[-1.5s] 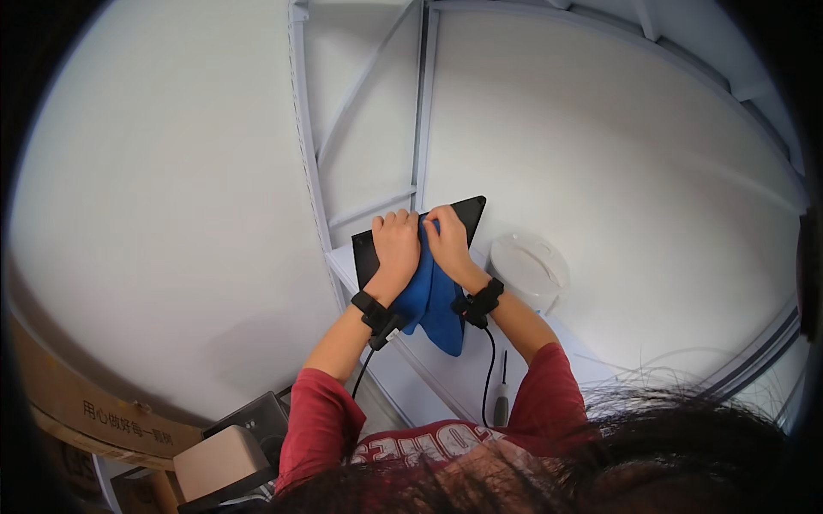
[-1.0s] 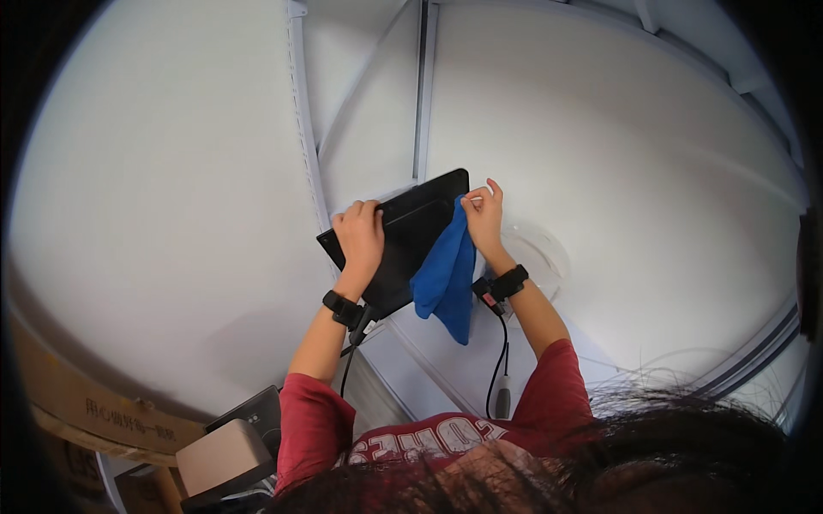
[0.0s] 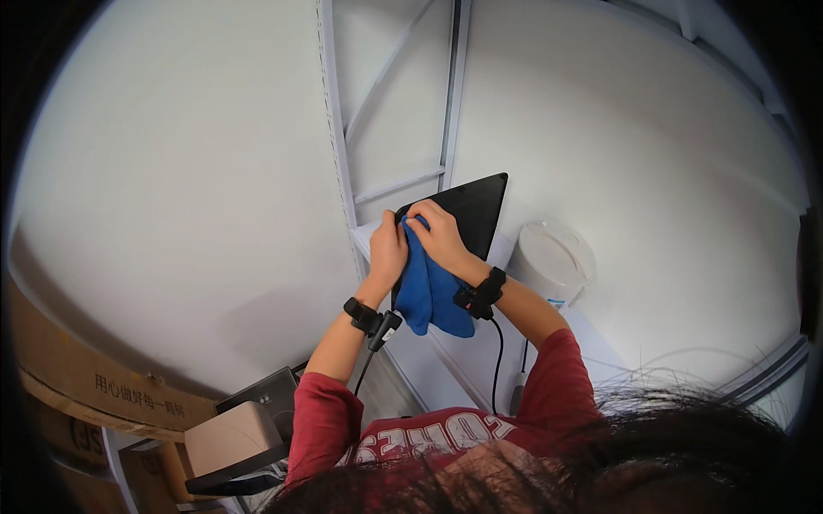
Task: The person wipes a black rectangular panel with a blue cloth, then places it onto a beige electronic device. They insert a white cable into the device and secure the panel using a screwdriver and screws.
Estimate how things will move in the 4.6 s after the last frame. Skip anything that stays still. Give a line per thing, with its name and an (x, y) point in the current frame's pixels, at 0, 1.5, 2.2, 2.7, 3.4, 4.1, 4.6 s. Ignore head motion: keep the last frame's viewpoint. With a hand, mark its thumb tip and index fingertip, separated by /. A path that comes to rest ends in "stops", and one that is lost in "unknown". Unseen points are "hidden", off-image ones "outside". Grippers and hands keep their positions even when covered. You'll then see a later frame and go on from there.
black rectangular panel: (453, 236) (444, 243) (444, 249) (447, 255) (437, 252) (381, 257) (382, 262)
blue cloth: (428, 285) (453, 285) (464, 287) (465, 290) (476, 284) (460, 278) (464, 279)
left hand: (401, 223)/(395, 220) (394, 231)/(389, 220) (447, 222)/(444, 205) (445, 224)/(447, 213) (429, 227)/(422, 218) (437, 206)/(428, 206) (428, 205)/(421, 207)
right hand: (410, 219)/(413, 213) (461, 203)/(466, 203) (464, 218)/(470, 212) (461, 220)/(467, 218) (500, 211)/(507, 209) (459, 206)/(467, 204) (474, 198)/(480, 196)

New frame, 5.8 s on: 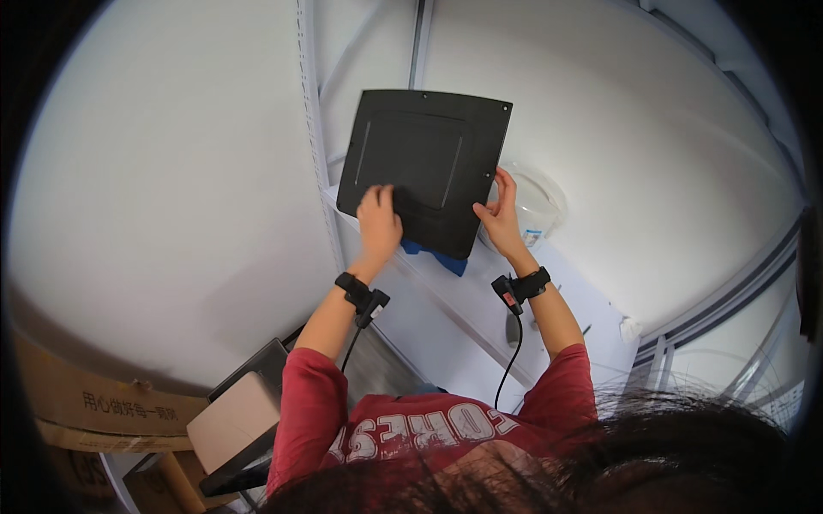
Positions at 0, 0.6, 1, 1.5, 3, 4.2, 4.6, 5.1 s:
black rectangular panel: (419, 164) (430, 184) (440, 170) (500, 254) (359, 332) (378, 373) (384, 368) (391, 364)
translucent white tube: hidden (323, 289) (323, 289) (323, 289) (323, 289) (327, 270) (337, 287) (337, 275)
left hand: (393, 212)/(388, 184) (358, 201)/(324, 201) (374, 193)/(337, 190) (462, 244)/(453, 217) (364, 333)/(342, 337) (397, 372)/(389, 369) (409, 369)/(400, 367) (415, 363)/(405, 361)
right hand: (477, 203)/(498, 165) (513, 218)/(537, 178) (510, 202)/(538, 175) (544, 235)/(567, 220) (402, 306)/(404, 299) (355, 290)/(338, 276) (358, 287)/(335, 273) (373, 284)/(344, 264)

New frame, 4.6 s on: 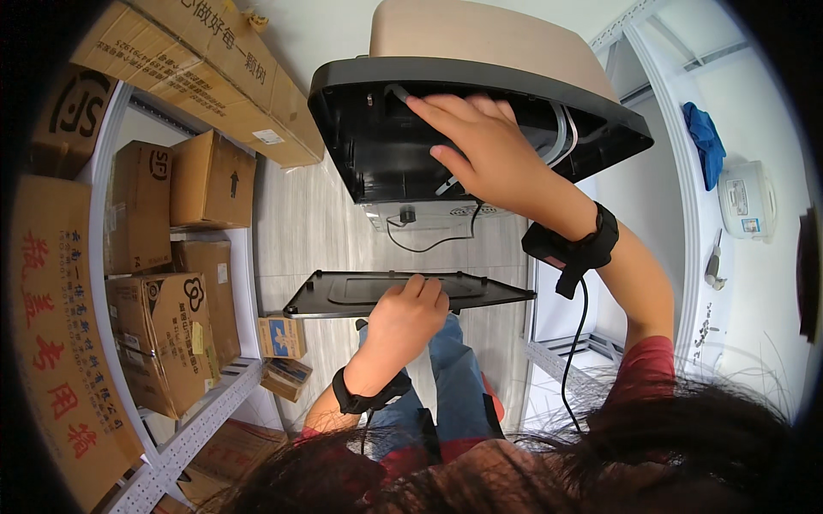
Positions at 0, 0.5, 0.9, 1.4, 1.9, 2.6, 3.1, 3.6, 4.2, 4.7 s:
black rectangular panel: (401, 292) (416, 292) (418, 286) (412, 287) (414, 287) (416, 284) (416, 285) (417, 285) (426, 285) (433, 286)
translucent white tube: (453, 177) (483, 154) (453, 170) (464, 104) (474, 106) (478, 101) (481, 114) (482, 104) (502, 124) (473, 114)
left hand: (437, 312)/(428, 306) (452, 310)/(441, 304) (454, 306)/(442, 300) (448, 305)/(435, 298) (450, 304)/(437, 298) stops
right hand: (442, 153)/(414, 104) (472, 162)/(447, 99) (455, 138)/(419, 95) (465, 113)/(464, 104) (450, 112)/(450, 107) (459, 109)/(457, 108) (461, 112)/(459, 95) (468, 107)/(506, 116) (491, 138)/(489, 107) (490, 169)/(464, 123)

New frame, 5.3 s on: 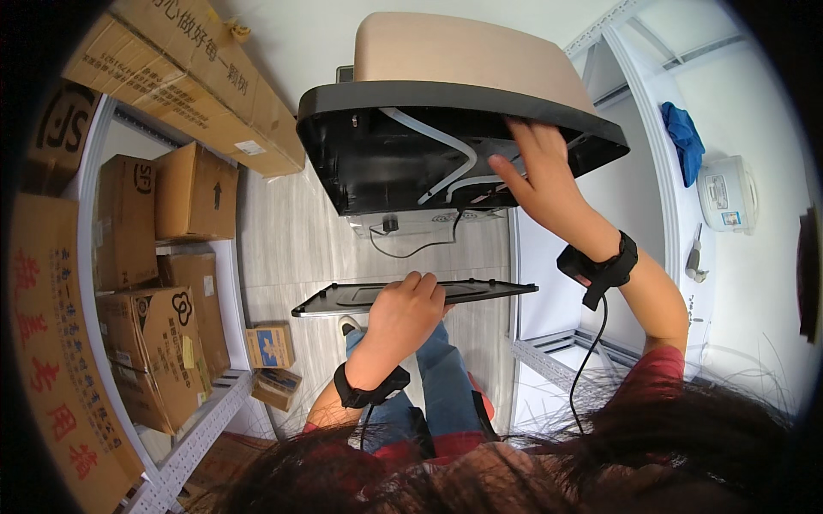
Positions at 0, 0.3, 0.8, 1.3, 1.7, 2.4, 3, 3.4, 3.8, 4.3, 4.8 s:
black rectangular panel: (410, 294) (413, 291) (412, 289) (411, 294) (449, 274) (592, 259) (575, 298) (528, 310) (581, 275) (584, 258) (507, 225)
left hand: (445, 308)/(429, 302) (446, 305)/(432, 298) (445, 303)/(431, 296) (449, 304)/(434, 298) (512, 276)/(501, 262) (362, 159)/(62, 135) (565, 233)/(504, 217) (615, 292)/(633, 295) (502, 184)/(402, 175) (369, 196)/(293, 102) (350, 202)/(339, 178)
right hand: (491, 162)/(501, 114) (499, 157)/(508, 106) (502, 154)/(521, 112) (516, 184)/(525, 143) (555, 288)/(550, 267) (671, 264)/(669, 252) (683, 258)/(724, 204) (619, 287)/(637, 244) (673, 242)/(738, 194) (664, 210)/(667, 190) (552, 187)/(548, 171)

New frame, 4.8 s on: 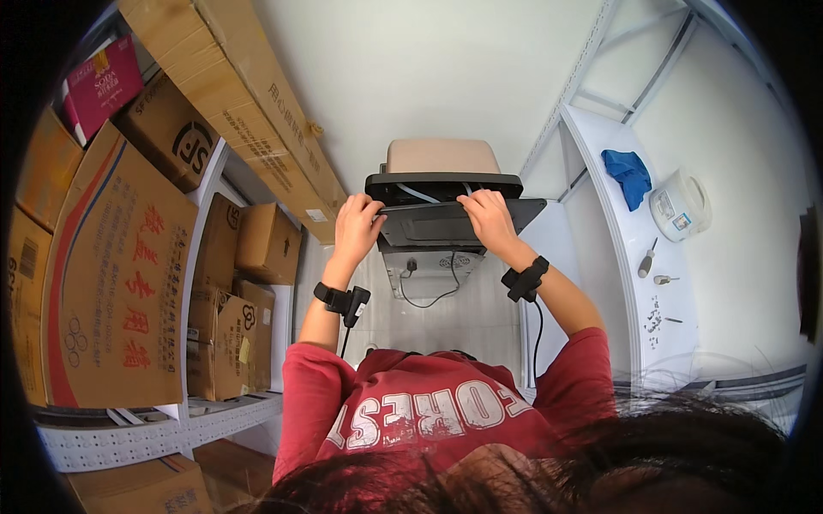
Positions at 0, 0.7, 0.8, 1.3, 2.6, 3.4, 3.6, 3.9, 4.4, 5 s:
black rectangular panel: (447, 225) (419, 212) (420, 211) (423, 210) (443, 205) (472, 204) (472, 203) (459, 210) (449, 214) (448, 214)
left hand: (383, 216)/(380, 205) (375, 216)/(372, 208) (376, 215)/(374, 205) (377, 202)/(352, 176) (418, 204)/(415, 171) (467, 208)/(473, 177) (466, 205)/(473, 173) (461, 209)/(471, 187) (417, 277)/(432, 255) (413, 280)/(429, 262)
right hand: (468, 207)/(462, 199) (453, 206)/(447, 198) (454, 205)/(448, 197) (453, 204)/(448, 186) (481, 194)/(502, 168) (469, 227)/(500, 202) (464, 229)/(500, 211) (453, 246)/(489, 235) (450, 246)/(485, 242) (442, 261)/(476, 251)

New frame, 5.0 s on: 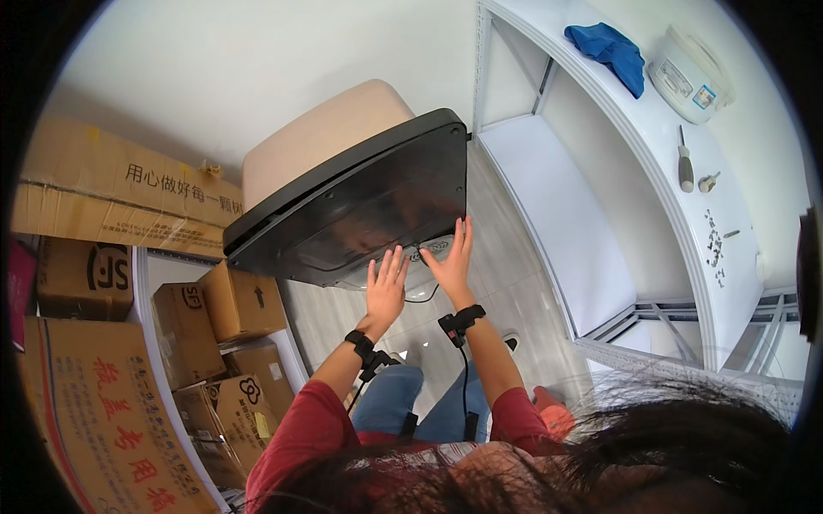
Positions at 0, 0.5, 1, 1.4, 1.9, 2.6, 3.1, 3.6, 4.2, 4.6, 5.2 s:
black rectangular panel: (363, 216) (90, 211) stops
gray-handled screwdriver with black shaft: (684, 158) (684, 158) (684, 158) (633, 125) (614, 122) (708, 301) (670, 341) (651, 328) (649, 338) stops
left hand: (398, 285)/(406, 257) (416, 283)/(424, 252) (540, 196)/(540, 180) (650, 155)/(648, 112) (634, 125)/(624, 85) (712, 326)/(767, 291) (664, 302)/(683, 284) (671, 311)/(683, 303) (738, 228)/(743, 225) (729, 230)/(735, 234) (733, 228)/(736, 240)
right hand: (422, 249)/(459, 217) (427, 249)/(455, 217) (605, 201)/(630, 164) (675, 172)/(698, 150) (661, 150)/(688, 134) (741, 337)/(746, 347) (681, 378)/(698, 386) (664, 368)/(683, 372) (661, 398)/(681, 395) (662, 399)/(683, 394) (659, 405)/(682, 398)

